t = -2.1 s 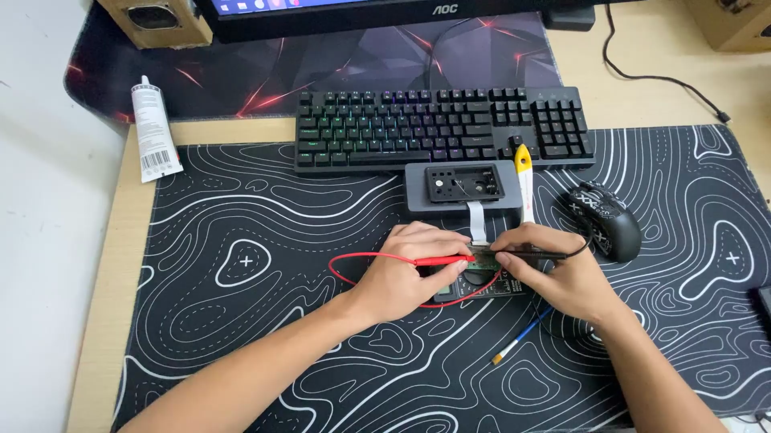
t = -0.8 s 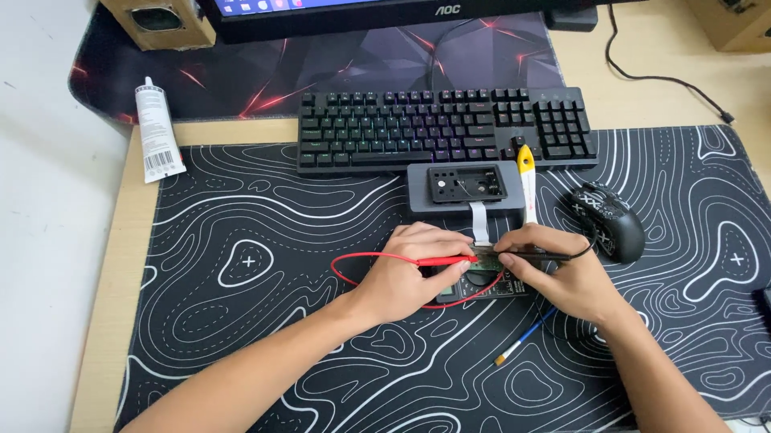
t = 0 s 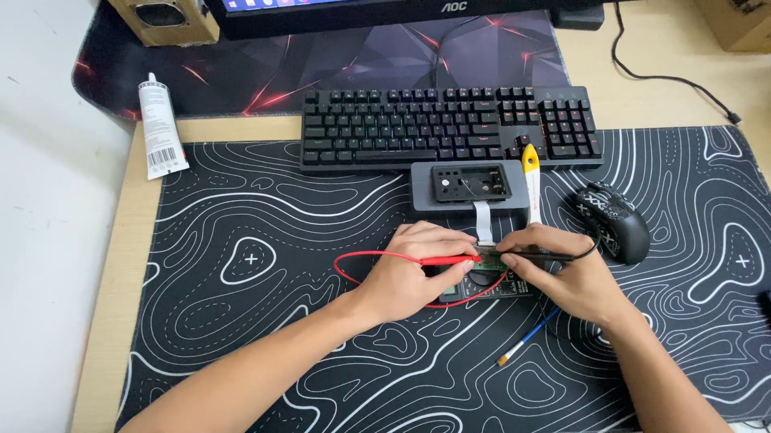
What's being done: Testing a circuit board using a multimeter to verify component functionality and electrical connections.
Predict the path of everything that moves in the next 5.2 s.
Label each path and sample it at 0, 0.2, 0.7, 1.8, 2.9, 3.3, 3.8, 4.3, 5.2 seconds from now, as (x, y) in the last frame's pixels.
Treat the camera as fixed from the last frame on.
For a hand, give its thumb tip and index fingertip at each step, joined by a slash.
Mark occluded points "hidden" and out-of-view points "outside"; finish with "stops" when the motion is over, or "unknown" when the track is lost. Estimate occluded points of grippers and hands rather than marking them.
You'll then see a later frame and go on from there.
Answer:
black multimeter probe: (537, 255) (538, 255) (537, 256) (612, 171) (592, 176) (568, 229) (547, 246) stops
right hand: (504, 255)/(494, 245) (506, 255)/(495, 246) (503, 257)/(494, 247) (577, 220)/(590, 177) (574, 213)/(572, 194) (549, 233)/(539, 205) (523, 251)/(518, 247) (524, 249)/(518, 247) (516, 254)/(511, 245)

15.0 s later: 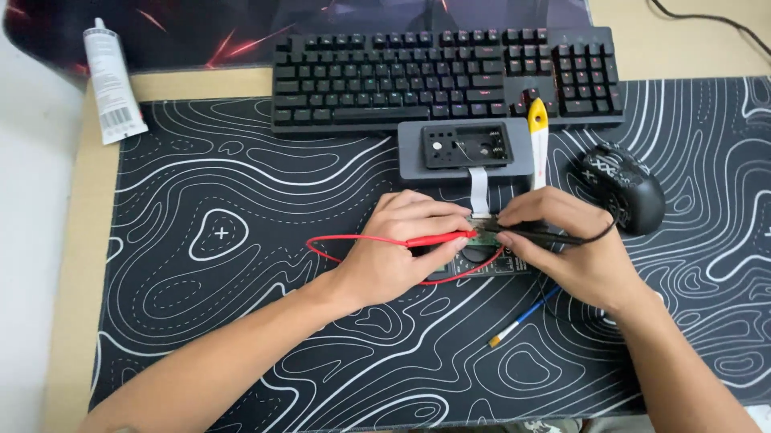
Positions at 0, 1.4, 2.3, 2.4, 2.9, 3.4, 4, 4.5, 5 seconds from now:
right hand: (501, 243)/(501, 226) (501, 236)/(500, 226) (497, 231)/(494, 224) stops

